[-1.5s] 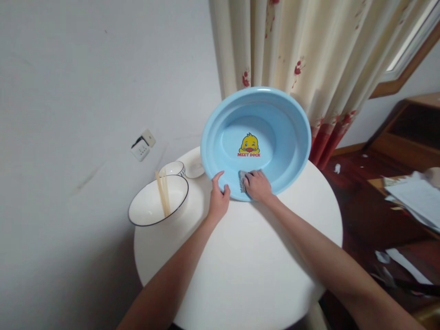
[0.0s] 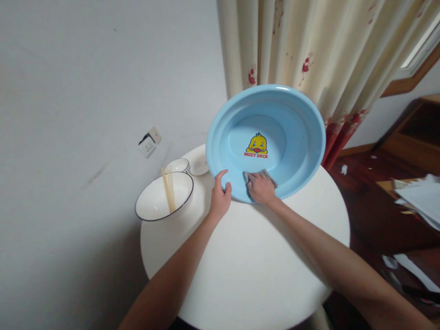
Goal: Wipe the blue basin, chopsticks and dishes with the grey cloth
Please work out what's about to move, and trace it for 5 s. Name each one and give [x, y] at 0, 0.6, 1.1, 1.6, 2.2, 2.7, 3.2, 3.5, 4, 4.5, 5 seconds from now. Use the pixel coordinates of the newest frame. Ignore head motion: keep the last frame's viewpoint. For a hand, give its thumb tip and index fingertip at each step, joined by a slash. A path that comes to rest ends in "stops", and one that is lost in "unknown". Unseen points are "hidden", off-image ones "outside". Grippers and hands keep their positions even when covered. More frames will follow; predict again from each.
grey cloth: [258, 182] [247, 182] [260, 181] [259, 182] [254, 182] [247, 181] [260, 182] [244, 181] [246, 182] [261, 181] [247, 183]
left hand: [229, 184]/[227, 171] [228, 184]/[227, 172] [225, 184]/[220, 170] [228, 181]/[206, 169] [228, 185]/[222, 181] stops
right hand: [250, 181]/[247, 177] [245, 179]/[241, 172] [252, 181]/[253, 179] [252, 180]/[253, 179] [247, 181]/[247, 178] [245, 179]/[243, 174] [252, 181]/[253, 180] [243, 179]/[239, 172] [242, 178]/[240, 174] [253, 180]/[254, 179] [244, 178]/[239, 175]

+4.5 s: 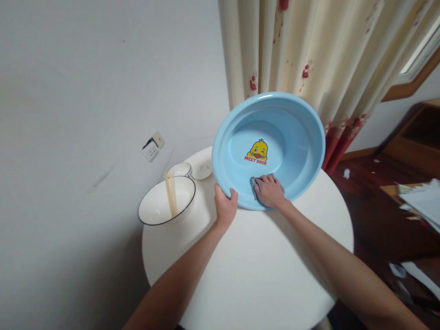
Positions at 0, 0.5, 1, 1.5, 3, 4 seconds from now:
grey cloth: [263, 186] [249, 188] [248, 189] [249, 189] [263, 187] [263, 187]
left hand: [232, 190]/[227, 190] [231, 189]/[227, 187] [231, 189]/[227, 187] [231, 189]/[226, 188] [221, 186]/[217, 182] [223, 185]/[218, 185]
right hand: [255, 185]/[256, 183] [246, 182]/[241, 180] [246, 184]/[242, 179] [247, 185]/[243, 179] [255, 186]/[257, 186] [258, 186]/[255, 183]

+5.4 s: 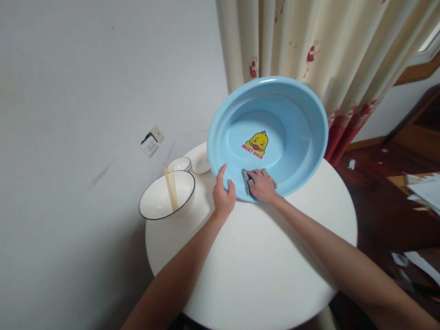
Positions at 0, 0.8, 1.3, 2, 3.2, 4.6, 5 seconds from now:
grey cloth: [254, 182] [267, 178] [257, 181] [250, 181] [262, 180] [247, 184] [247, 183]
right hand: [250, 180]/[246, 173] [259, 177]/[259, 176] [250, 180]/[247, 173] [250, 178]/[244, 171] [257, 179]/[256, 177] [245, 182]/[239, 176] [245, 182]/[239, 175]

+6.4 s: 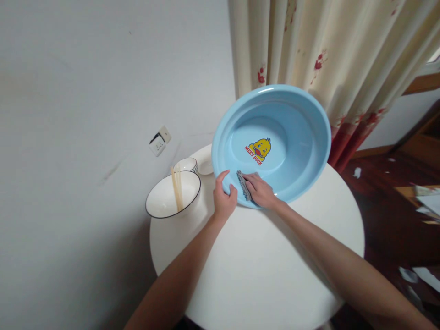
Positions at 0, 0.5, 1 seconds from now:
grey cloth: [247, 184] [273, 182] [248, 189]
right hand: [246, 182]/[241, 176] [264, 182]/[265, 181] [252, 185]/[242, 181]

